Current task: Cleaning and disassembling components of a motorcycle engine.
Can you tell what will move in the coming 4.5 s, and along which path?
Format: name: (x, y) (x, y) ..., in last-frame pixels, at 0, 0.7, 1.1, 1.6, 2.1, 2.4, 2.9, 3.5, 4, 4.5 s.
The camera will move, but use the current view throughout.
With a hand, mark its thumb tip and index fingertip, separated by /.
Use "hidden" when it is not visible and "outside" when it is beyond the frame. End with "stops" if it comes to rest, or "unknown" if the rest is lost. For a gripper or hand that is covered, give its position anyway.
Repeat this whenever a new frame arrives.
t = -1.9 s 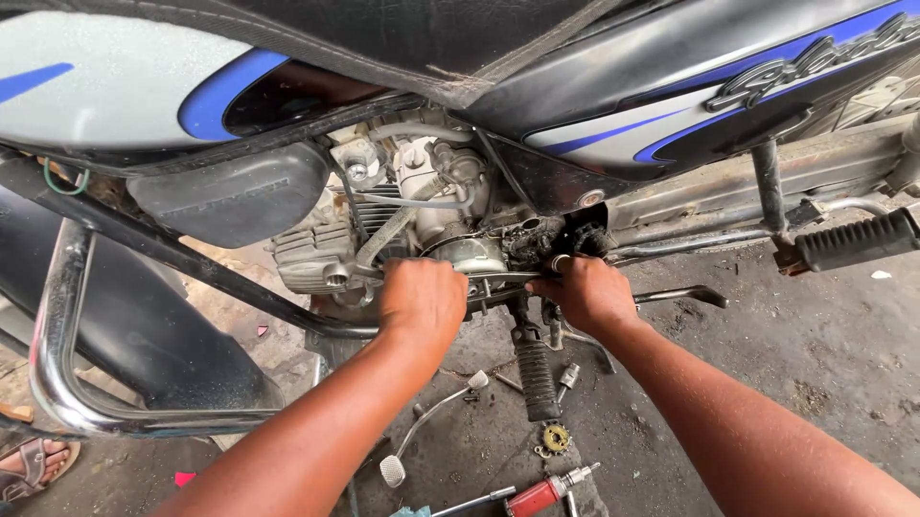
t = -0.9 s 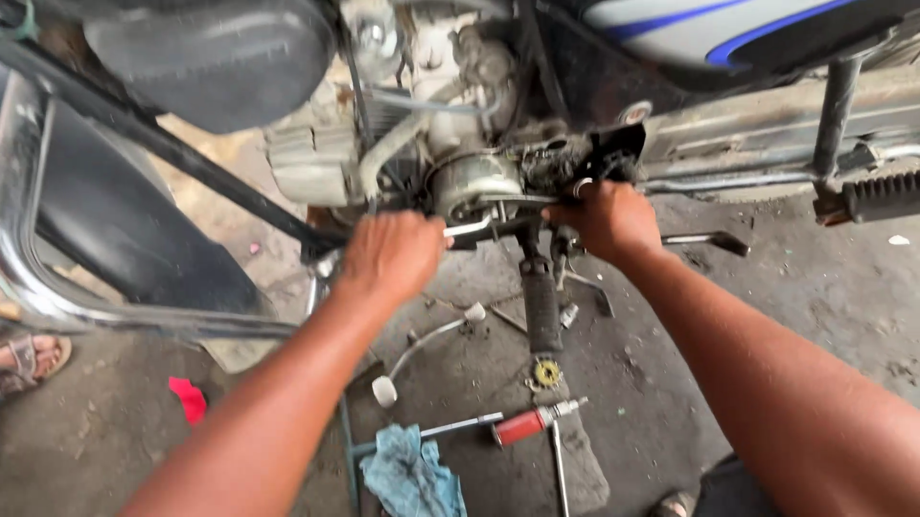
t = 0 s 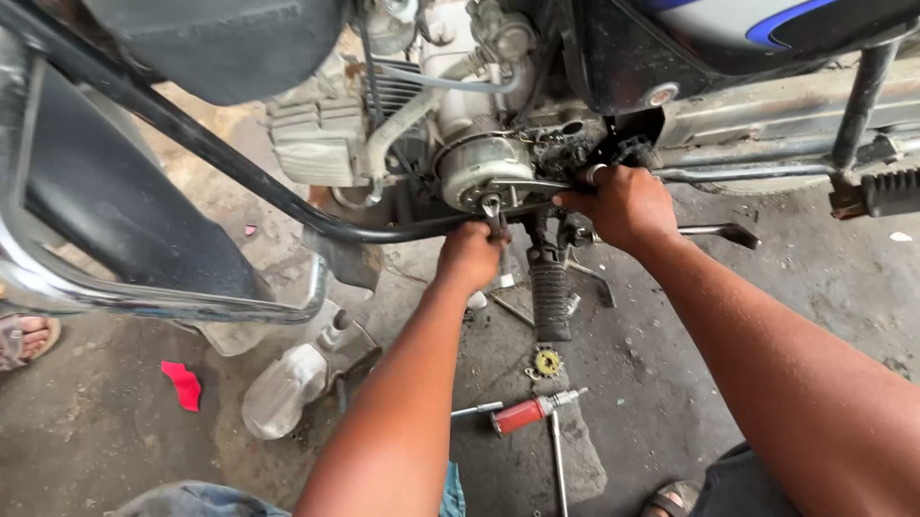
silver ring wrench: (497, 241) (402, 243) (461, 233) (452, 321) (405, 401) stops
left hand: (496, 244)/(498, 240) (436, 203)/(428, 218) (461, 232)/(461, 234) (465, 321)/(464, 321) (502, 189)/(496, 195) (489, 187)/(493, 196) (490, 194)/(500, 202) (488, 190)/(498, 204) (484, 191)/(505, 202) (479, 194)/(498, 204)

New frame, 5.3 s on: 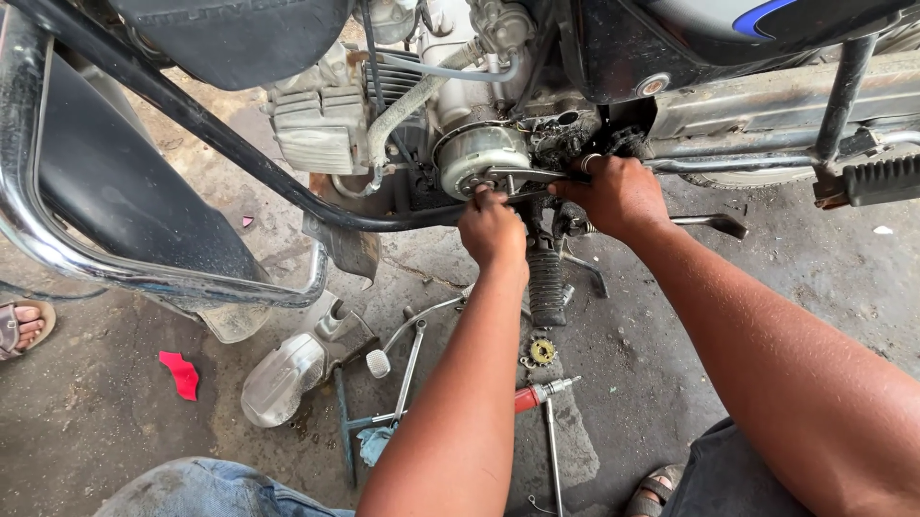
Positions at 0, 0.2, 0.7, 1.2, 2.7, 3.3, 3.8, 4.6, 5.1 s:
Y-shaped metal flywheel holder: (548, 177) (547, 176) (547, 177) (547, 179) (545, 183) (550, 180) (562, 214) (635, 390) (634, 392)
small metal nut: (482, 188) (482, 188) (481, 188) (480, 190) (485, 196) (480, 214) (479, 355) stops
light blue rag: (374, 445) (374, 445) (374, 445) (374, 445) (374, 445) (374, 445) (374, 445) (374, 445) (339, 426)
left hand: (486, 183)/(501, 201) (485, 185)/(502, 202) (486, 187)/(503, 200) (482, 185)/(508, 200) (492, 192)/(502, 198) (476, 221)/(488, 235) (466, 331)/(451, 334) (435, 328)/(423, 294) (425, 325)/(413, 298)
right hand: (549, 191)/(579, 172) (550, 191)/(579, 173) (549, 191)/(579, 174) (550, 191)/(580, 176) (546, 195)/(576, 179) (550, 194)/(578, 176) (566, 216)/(578, 202) (630, 397)/(637, 400) (425, 508)/(430, 454)

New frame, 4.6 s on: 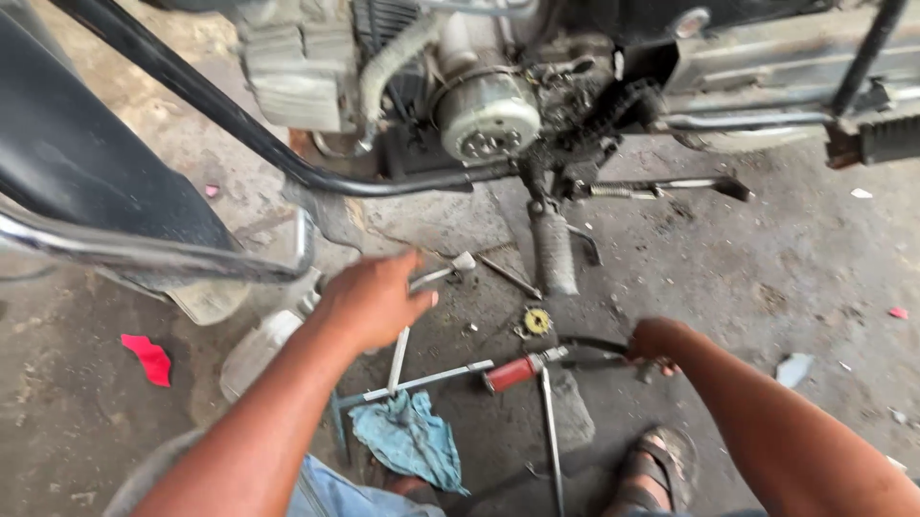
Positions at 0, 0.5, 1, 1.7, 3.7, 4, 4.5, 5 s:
light blue rag: (408, 438) (354, 411) (378, 324) (424, 329) (852, 215) (806, 183) (622, 176) (534, 208)
T-handle flywheel puller: (526, 284) (526, 284) (526, 284) (526, 284) (595, 292) (675, 314) (514, 201) (503, 233)
left hand: (434, 295)/(419, 260) (422, 293)/(406, 265) (441, 292)/(419, 292) (456, 248)/(440, 241) (596, 296)/(581, 292) (687, 300)/(663, 278) (531, 230)/(541, 209) (493, 247)/(494, 229)
right hand: (623, 359)/(630, 362) (422, 478)/(423, 424) (454, 290)/(450, 291) (543, 332)/(537, 305) (906, 252)/(888, 246) (756, 208)/(748, 193) (546, 232)/(546, 198) (538, 239)/(531, 243)

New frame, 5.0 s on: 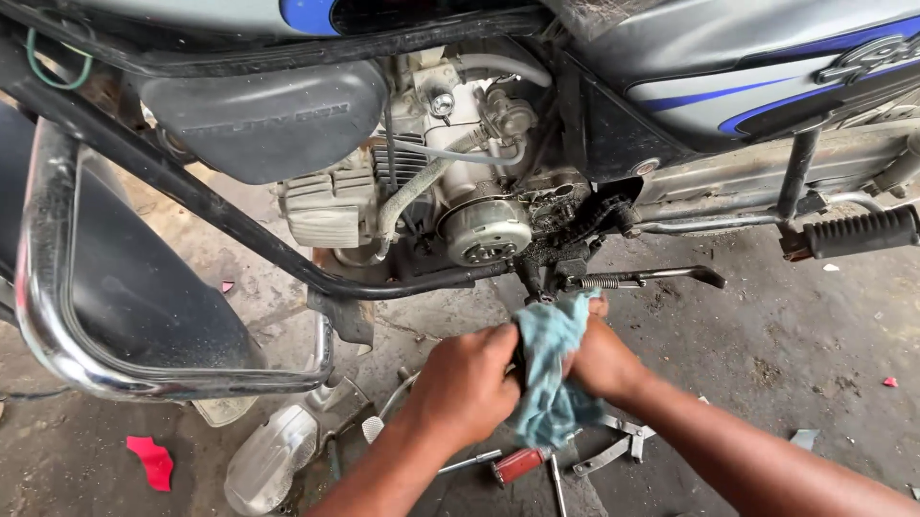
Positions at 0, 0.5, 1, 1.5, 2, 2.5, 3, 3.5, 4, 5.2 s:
light blue rag: (555, 366) (572, 334) (601, 340) (581, 329) (563, 329) (548, 371) (556, 361) (574, 359) outside outside
T-handle flywheel puller: (517, 359) (512, 338) (502, 376) (496, 364) (500, 339) (500, 353) (511, 341) (449, 311) (458, 304) (496, 308)
left hand: (507, 368)/(508, 351) (533, 354)/(514, 348) (535, 378)/(543, 380) (519, 360)/(520, 348) (503, 343)/(503, 329) (485, 352)/(491, 342) (504, 347)/(496, 338) (485, 324)/(478, 314) (449, 272)/(476, 286) (505, 265)/(482, 263)
right hand: (546, 344)/(539, 346) (543, 335)/(531, 340) (546, 332)/(533, 329) (553, 342)/(540, 338) (548, 349)/(533, 337) (553, 365)/(538, 326) (519, 349)/(519, 293) (565, 352)/(558, 341) (491, 399)/(487, 398) (494, 327)/(496, 311)

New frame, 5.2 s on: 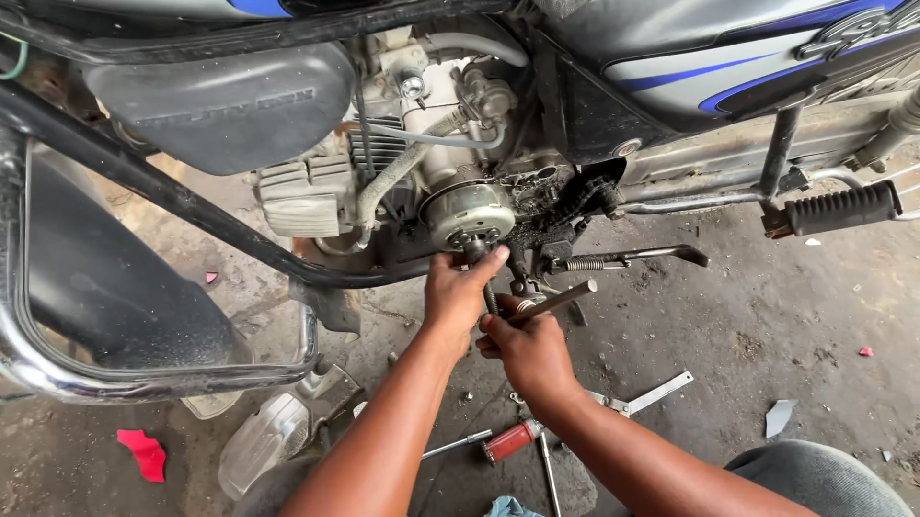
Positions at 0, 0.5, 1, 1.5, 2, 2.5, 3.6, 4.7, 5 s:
left hand: (498, 253)/(474, 252) (487, 255)/(481, 262) (491, 252)/(491, 266) (497, 254)/(491, 272) (493, 251)/(493, 261) (500, 249)/(465, 258) (499, 251)/(496, 266) (495, 251)/(490, 272) (490, 244)/(500, 264)
right hand: (489, 317)/(490, 301) (481, 314)/(475, 309) (485, 308)/(478, 303) (490, 307)/(480, 299) stops

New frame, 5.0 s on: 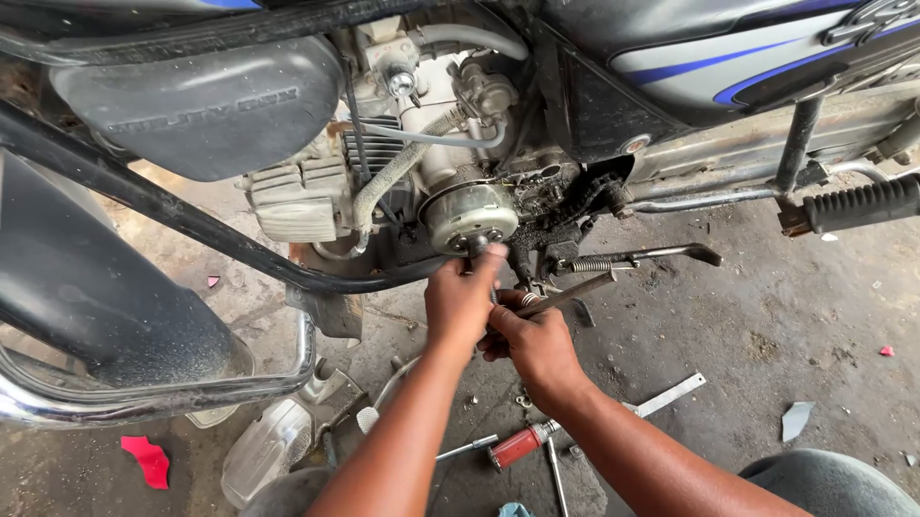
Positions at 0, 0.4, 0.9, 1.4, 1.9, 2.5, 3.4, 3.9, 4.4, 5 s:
left hand: (487, 244)/(498, 264) (483, 249)/(498, 259) (476, 247)/(491, 255) (484, 248)/(504, 264) (490, 242)/(503, 253) (503, 249)/(484, 257) (491, 242)/(501, 256) (500, 250)/(474, 268) (488, 248)/(504, 266) (500, 255)/(477, 272)
right hand: (489, 302)/(477, 303) (494, 298)/(482, 304) (491, 300)/(482, 303) (494, 297)/(484, 303) (502, 291)/(491, 295) stops

